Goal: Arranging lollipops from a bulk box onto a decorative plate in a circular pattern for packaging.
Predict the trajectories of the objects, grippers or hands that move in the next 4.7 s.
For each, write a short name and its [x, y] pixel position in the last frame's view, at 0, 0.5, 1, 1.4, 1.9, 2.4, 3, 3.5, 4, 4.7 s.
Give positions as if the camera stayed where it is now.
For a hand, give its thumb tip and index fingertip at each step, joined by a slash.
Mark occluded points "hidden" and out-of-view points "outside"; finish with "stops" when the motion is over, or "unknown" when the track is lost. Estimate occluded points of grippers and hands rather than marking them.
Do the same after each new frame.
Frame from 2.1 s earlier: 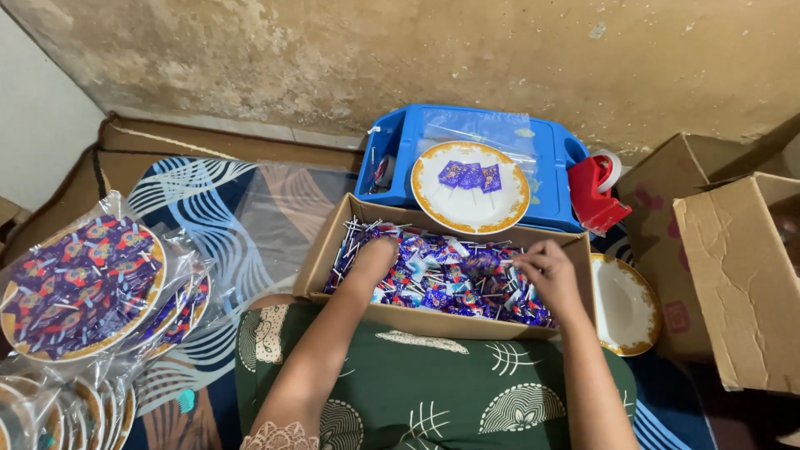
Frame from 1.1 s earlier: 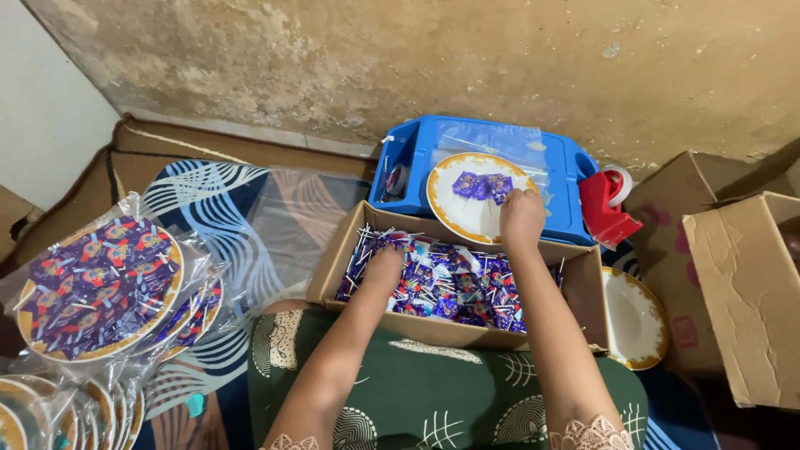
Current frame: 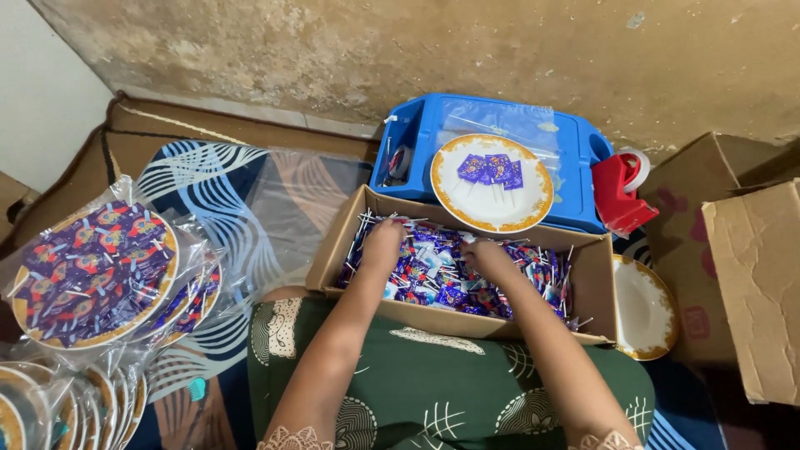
purple wrapped lollipop: hidden hidden hidden hidden [438, 250] [451, 186] [478, 205] [448, 163] [464, 167] [467, 170]
left hand: [401, 235]/[401, 238] [400, 234]/[398, 234] [401, 236]/[400, 235] [394, 246]/[394, 249] [411, 257]/[414, 251] [431, 192]/[431, 189] [453, 205]/[455, 204] [429, 176]/[430, 175] [452, 182]/[447, 178] [381, 232]/[383, 225]
right hand: [465, 258]/[461, 257] [470, 265]/[468, 252] [458, 257]/[455, 250] [488, 256]/[490, 257] [492, 262]/[491, 265] stops

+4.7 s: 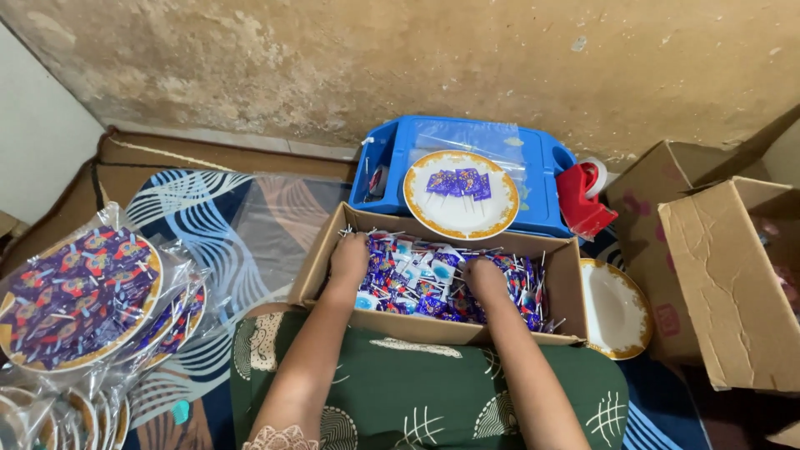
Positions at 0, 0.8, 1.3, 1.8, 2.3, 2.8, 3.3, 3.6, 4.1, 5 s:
purple wrapped lollipop: hidden hidden [483, 223] [474, 190] stops
left hand: [363, 248]/[365, 241] [398, 255]/[401, 255] [400, 268]/[390, 261] [379, 257]/[381, 255] [377, 259]/[381, 261] [378, 261]/[380, 261] [379, 266]/[381, 260] [376, 262]/[378, 261] [383, 253]/[382, 257] [385, 256]/[384, 259]
right hand: [467, 272]/[466, 275] [470, 270]/[470, 270] [510, 229]/[511, 227] [490, 208]/[494, 213] [481, 206]/[483, 206] [493, 209]/[497, 210] [465, 196]/[468, 194] [464, 201]/[471, 215] [478, 277]/[473, 275] [443, 294]/[429, 294]

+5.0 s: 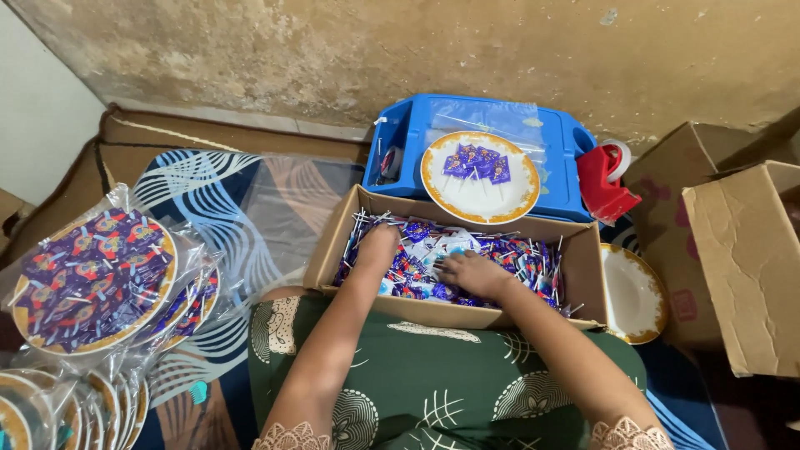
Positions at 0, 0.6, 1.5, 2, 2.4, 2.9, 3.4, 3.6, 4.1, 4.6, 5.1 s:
purple wrapped lollipop: [416, 234] [424, 221] [441, 178] [466, 194] [451, 179] [453, 166] stops
left hand: [395, 240]/[394, 243] [406, 231]/[404, 229] [418, 185]/[415, 188] [442, 198]/[438, 198] [430, 189]/[426, 189] [431, 171]/[426, 169] [398, 195]/[392, 195] [373, 226]/[373, 230] [370, 241]/[374, 237] [383, 252]/[385, 248] [401, 253]/[404, 236]
right hand: [455, 279]/[441, 278] [461, 265]/[459, 264] [466, 260]/[461, 258] [464, 262]/[460, 261] [465, 261]/[463, 260] [469, 264]/[465, 263] [478, 258]/[469, 255] [478, 257]/[471, 254] [474, 257]/[472, 254] [468, 261]/[468, 258] [466, 253]/[467, 250]

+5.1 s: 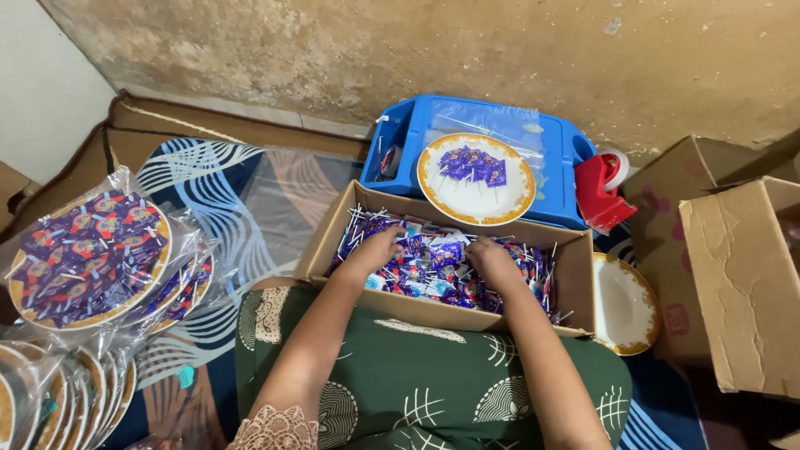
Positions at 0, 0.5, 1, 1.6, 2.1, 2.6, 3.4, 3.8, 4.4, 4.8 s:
purple wrapped lollipop: [446, 254] [446, 254] [446, 255] [499, 229] [514, 193] [501, 176] stops
left hand: [400, 252]/[404, 234] [391, 253]/[403, 238] [393, 253]/[402, 259] [382, 246]/[383, 252] [391, 247]/[390, 246] [392, 246]/[391, 244] [387, 241]/[390, 240] [388, 243]/[390, 241] [391, 242]/[394, 239] [397, 244]/[402, 241]
right hand: [466, 256]/[467, 253] [467, 256]/[467, 253] [467, 257]/[468, 254] [522, 237]/[522, 237] [536, 209]/[538, 209] [518, 188]/[519, 187] [499, 261]/[503, 263] [483, 266]/[489, 249] [503, 280]/[511, 280] [502, 270]/[484, 254]

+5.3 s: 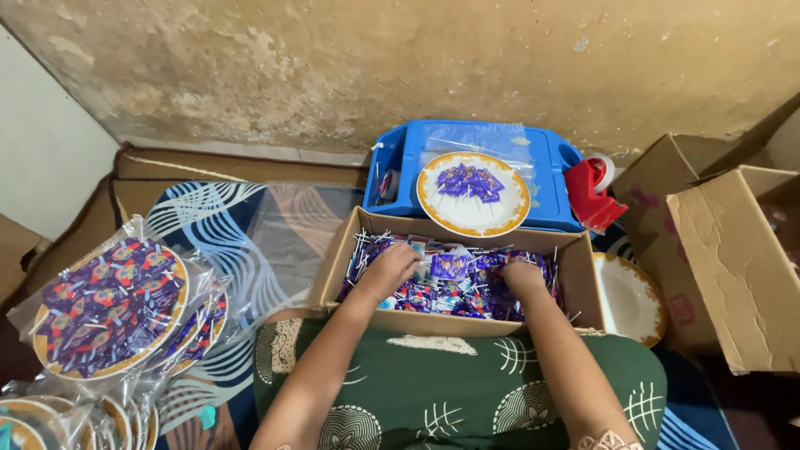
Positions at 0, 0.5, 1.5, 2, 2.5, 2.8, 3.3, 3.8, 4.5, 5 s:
purple wrapped lollipop: [448, 266] [452, 217] [458, 184] stops
purple wrapped lollipop: hidden hidden [481, 271] [489, 276] [500, 240] [496, 197] [491, 189] stops
left hand: [416, 263]/[422, 261] [422, 222]/[426, 220] [440, 192]/[441, 191] [444, 193]/[445, 188] [445, 186]/[447, 184] [447, 186]/[448, 183] [447, 195]/[445, 191] [429, 207]/[433, 205] [442, 261]/[445, 259] [458, 261]/[465, 242]
right hand: [513, 274]/[509, 275] [509, 277]/[504, 279] [503, 281]/[501, 281] [512, 290]/[509, 288] [523, 242]/[520, 240] [517, 216]/[515, 214] [504, 202]/[508, 198] [537, 256]/[536, 256] [484, 284]/[487, 273] [487, 284]/[490, 271]

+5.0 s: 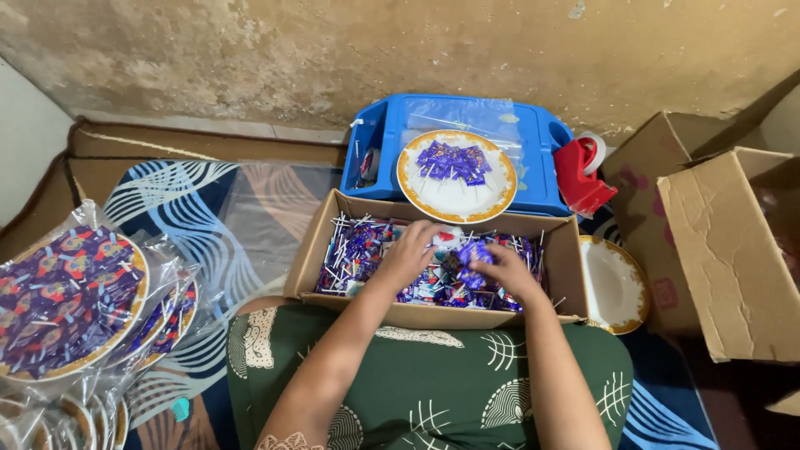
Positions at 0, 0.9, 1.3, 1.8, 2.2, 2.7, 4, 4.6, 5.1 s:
purple wrapped lollipop: hidden hidden [476, 257] [487, 196] [474, 167] stops
purple wrapped lollipop: hidden [436, 241] [426, 243] [429, 244] [428, 243] [426, 240] [483, 254] [435, 171] [438, 165]
left hand: [436, 246]/[444, 226] [408, 255]/[410, 258] [400, 255]/[404, 260] [398, 258]/[403, 264] [399, 256]/[404, 261] [401, 257]/[405, 259] [447, 260]/[449, 258] [411, 189]/[411, 193] [414, 165]/[415, 170]
right hand: [466, 270]/[469, 256] [463, 290]/[473, 288] [493, 272]/[492, 270] [517, 210]/[514, 208] [483, 179]/[486, 179] [463, 196]/[473, 205] [464, 235]/[468, 227] [465, 243]/[464, 242] [466, 243]/[464, 242]

